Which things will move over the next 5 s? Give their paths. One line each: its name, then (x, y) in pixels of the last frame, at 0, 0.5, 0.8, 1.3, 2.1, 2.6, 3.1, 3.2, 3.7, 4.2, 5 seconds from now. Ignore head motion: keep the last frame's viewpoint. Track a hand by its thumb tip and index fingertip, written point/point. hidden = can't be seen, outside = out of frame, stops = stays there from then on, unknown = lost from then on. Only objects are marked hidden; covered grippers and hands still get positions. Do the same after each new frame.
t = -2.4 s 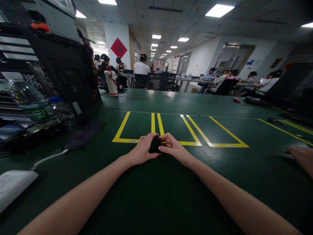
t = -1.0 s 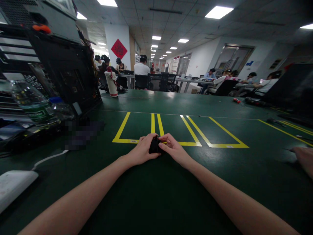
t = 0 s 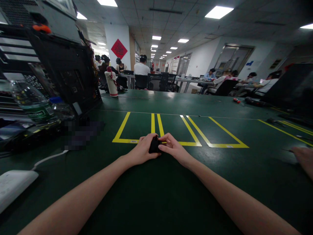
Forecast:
black computer mouse: (155, 145) (155, 145) (155, 144) (155, 143) outside outside outside (74, 203) (154, 148) stops
left hand: (159, 154)/(160, 137) (159, 154)/(159, 137) (159, 153)/(158, 135) (159, 152)/(155, 134) outside/(78, 205) unknown
right hand: (160, 147)/(160, 141) (160, 149)/(161, 141) (160, 148)/(159, 140) (162, 152)/(161, 143) outside/(73, 224) unknown

